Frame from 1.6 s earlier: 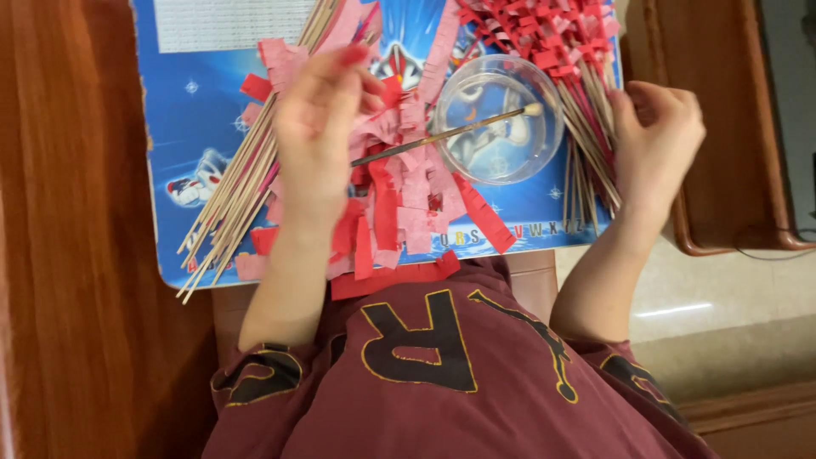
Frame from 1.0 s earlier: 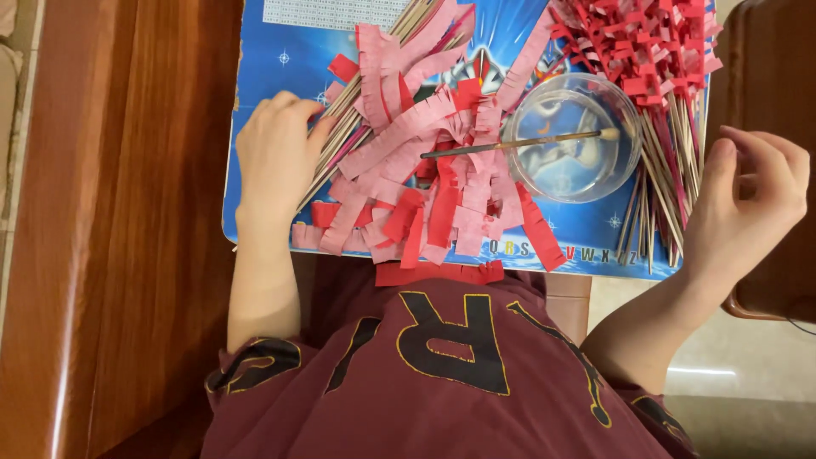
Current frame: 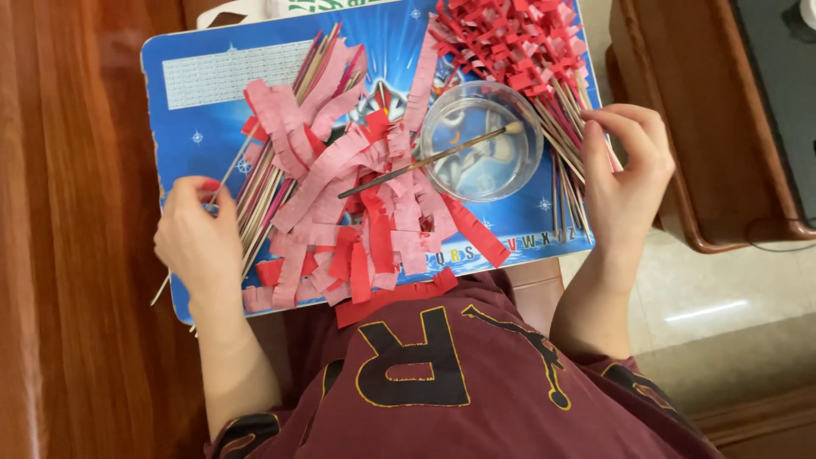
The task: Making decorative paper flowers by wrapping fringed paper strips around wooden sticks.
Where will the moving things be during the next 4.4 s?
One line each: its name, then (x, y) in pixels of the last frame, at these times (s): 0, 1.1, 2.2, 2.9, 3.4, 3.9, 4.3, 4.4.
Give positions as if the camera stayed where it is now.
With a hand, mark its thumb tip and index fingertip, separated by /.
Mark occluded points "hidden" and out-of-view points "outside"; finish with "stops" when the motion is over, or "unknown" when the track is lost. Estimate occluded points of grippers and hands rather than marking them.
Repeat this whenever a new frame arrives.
thin wooden stick: (204, 217) (671, 185) (583, 131) (571, 139) (577, 145) (602, 174) (529, 181) (525, 169)
pink and red fringed paper strip: hidden hidden hidden hidden (311, 133) (265, 120) (208, 129) (191, 129)
left hand: (223, 188)/(212, 190) (365, 197)/(344, 166) (302, 225)/(287, 192) (359, 149)/(339, 134) (336, 123)/(332, 102) (284, 104)/(259, 47) (189, 97)/(191, 87) (158, 105)/(164, 101)
right hand: (594, 128)/(590, 120) (591, 154)/(586, 158) (551, 129)/(542, 124) (539, 126)/(532, 118) (519, 138)/(512, 132) (553, 156)/(549, 142) (530, 159)/(513, 142) (529, 154)/(516, 137)

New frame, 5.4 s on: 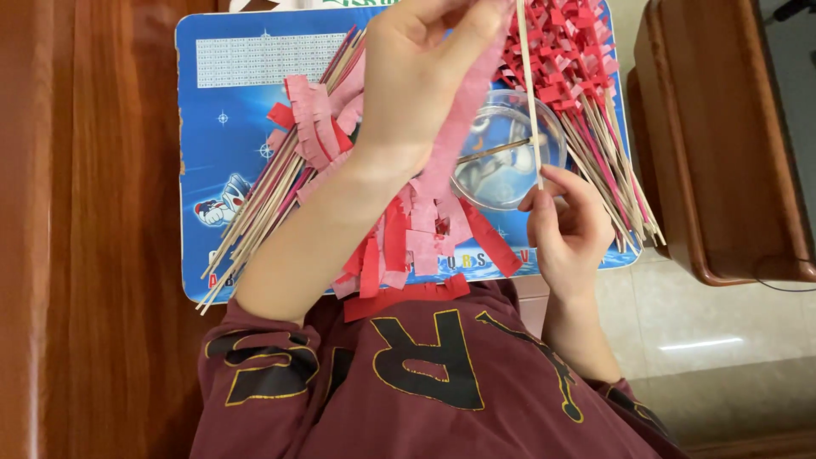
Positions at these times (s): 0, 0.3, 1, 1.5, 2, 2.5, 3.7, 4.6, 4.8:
thin wooden stick: (532, 115) (535, 115) (535, 126) (550, 129) (548, 128) (551, 133) (537, 126) (529, 127) (524, 128)
pink and red fringed paper strip: (465, 102) (489, 84) (513, 45) (523, 96) (504, 128) (510, 113) (499, 108) (554, 82) (551, 85)
left hand: (493, 7)/(503, 3) (497, 17)/outside (550, 38)/(550, 17) (547, 39)/(559, 13) (539, 37)/(546, 17) (542, 45)/(555, 35) (522, 28)/(519, 33) (528, 49)/(524, 22) (524, 49)/(515, 37)
right hand: (540, 197)/(549, 169) (536, 194)/(546, 168) (524, 202)/(537, 179) (533, 206)/(547, 179) (537, 205)/(532, 186) (540, 194)/(538, 176) (532, 193)/(524, 187) (519, 200)/(531, 197) (520, 200)/(530, 195)

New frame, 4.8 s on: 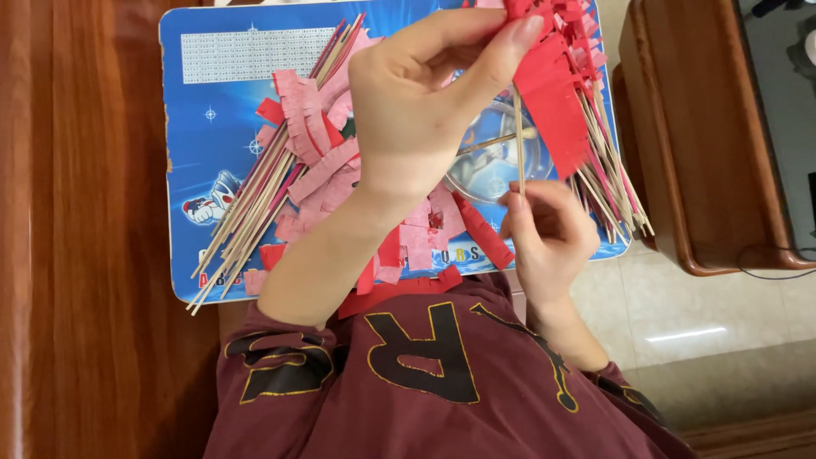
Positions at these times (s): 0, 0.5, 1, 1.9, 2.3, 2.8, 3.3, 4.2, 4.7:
thin wooden stick: (519, 121) (513, 121) (515, 113) (526, 119) (522, 117) (529, 118) (533, 118) (540, 122) (545, 125)
pink and red fringed paper strip: (546, 77) (530, 83) (479, 95) (508, 81) (512, 68) (525, 70) (535, 74) (544, 72) (548, 70)
left hand: (519, 40)/(509, 28) (510, 40)/(508, 26) (481, 26)/(505, 49) (533, 76)/outside (530, 80)/outside (527, 87)/(509, 5) (527, 84)/(513, 7) (541, 101)/(528, 12) (545, 100)/(530, 10)
right hand: (515, 194)/(525, 189) (511, 195)/(508, 179) (516, 190)/(517, 175) (527, 188)/(530, 187) (521, 192)/(521, 186) (529, 197)/(509, 193) (525, 188)/(522, 185) (525, 184)/(534, 186) (539, 182)/(525, 178)

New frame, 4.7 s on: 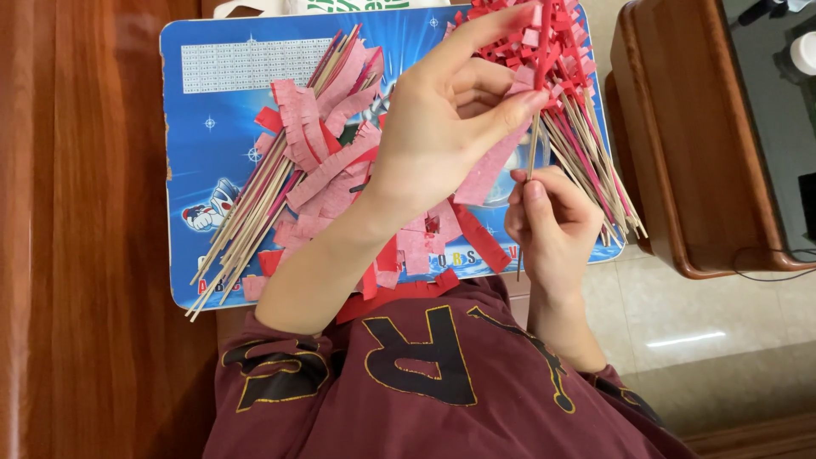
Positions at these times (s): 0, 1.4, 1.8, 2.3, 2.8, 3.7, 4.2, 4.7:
left hand: (533, 104)/(516, 16) (533, 106)/(516, 16) (532, 117)/(518, 24) (541, 130)/(538, 39) (547, 132)/(543, 44) (538, 123)/(530, 36) (540, 127)/(539, 38) (545, 129)/(538, 39)
right hand: (531, 184)/(517, 180) (531, 173)/(516, 161) (529, 172)/(525, 160) (531, 173)/(530, 162) (538, 169)/(541, 164) (544, 171)/(531, 164) (544, 170)/(534, 162) (543, 166)/(544, 165)

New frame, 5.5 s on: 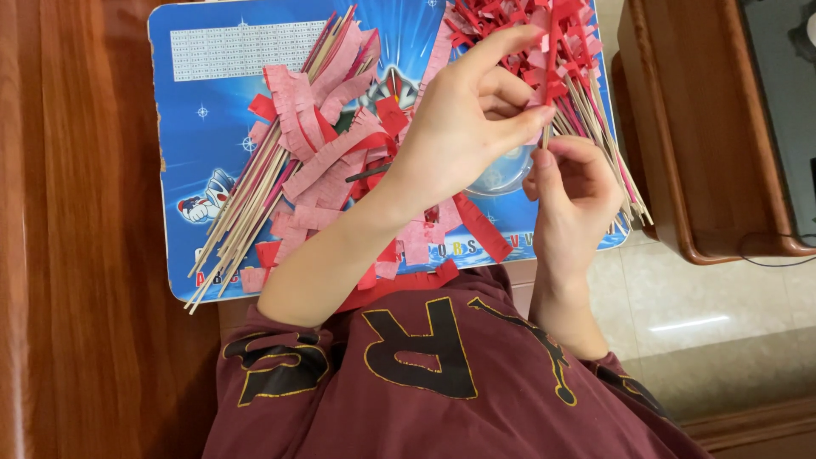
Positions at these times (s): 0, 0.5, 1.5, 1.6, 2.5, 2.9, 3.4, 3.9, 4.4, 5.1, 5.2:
thin wooden stick: (547, 105) (489, 78) (504, 84) (514, 94) (518, 95) (520, 95) (533, 97) (531, 100) (539, 97) (537, 105) (537, 105)
pink and red fringed paper strip: (548, 54) (477, 21) (493, 39) (503, 45) (504, 47) (509, 47) (531, 47) (533, 48) (545, 48) (563, 55) (563, 55)
left hand: (547, 118)/(540, 28) (480, 44)/(466, 41) (500, 64)/(493, 37) (511, 74)/(503, 34) (510, 70)/(496, 18) (506, 69)/(493, 9) (509, 86)/(513, 18) (534, 95)/(536, 91) (547, 103)/(546, 86) (540, 101)/(542, 91) (538, 103)/(541, 93)
right hand: (540, 152)/(549, 148) (541, 136)/(522, 141) (644, 114)/(597, 121) (640, 123)/(591, 127) (552, 131)/(526, 127) (529, 134)/(525, 138) (534, 133)/(530, 136) (526, 135)/(530, 134) (528, 131)/(543, 140) (508, 158)/(504, 159) (504, 161)/(504, 157)

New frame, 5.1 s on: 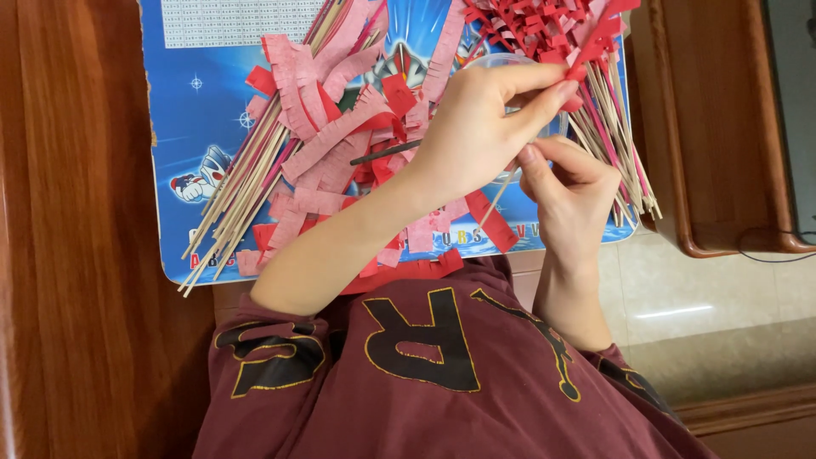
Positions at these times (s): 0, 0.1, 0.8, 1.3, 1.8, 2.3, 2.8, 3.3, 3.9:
thin wooden stick: (561, 94) (561, 94) (551, 96) (566, 97) (558, 100) (694, 80) hidden hidden hidden
pink and red fringed paper strip: (594, 41) (594, 41) (575, 37) (590, 35) (582, 33) (701, 11) hidden hidden hidden
thin wooden stick: hidden hidden hidden hidden hidden hidden hidden (244, 160) (202, 136)
left hand: (568, 90)/(569, 79) (565, 92)/(567, 82) (564, 87)/(559, 84) (568, 111)/(561, 126) (563, 116)/(561, 112) (457, 127)/(464, 68) (251, 94)/(246, 70) (276, 138)/(271, 138) (218, 131)/(211, 102)
right hand: (525, 149)/(520, 150) (520, 152)/(519, 148) (519, 148)/(525, 152) (558, 159)/(529, 162) (529, 159)/(542, 162) (696, 112)/(699, 118) (621, 96)/(622, 85) (675, 92)/(667, 91) (651, 110)/(644, 102)

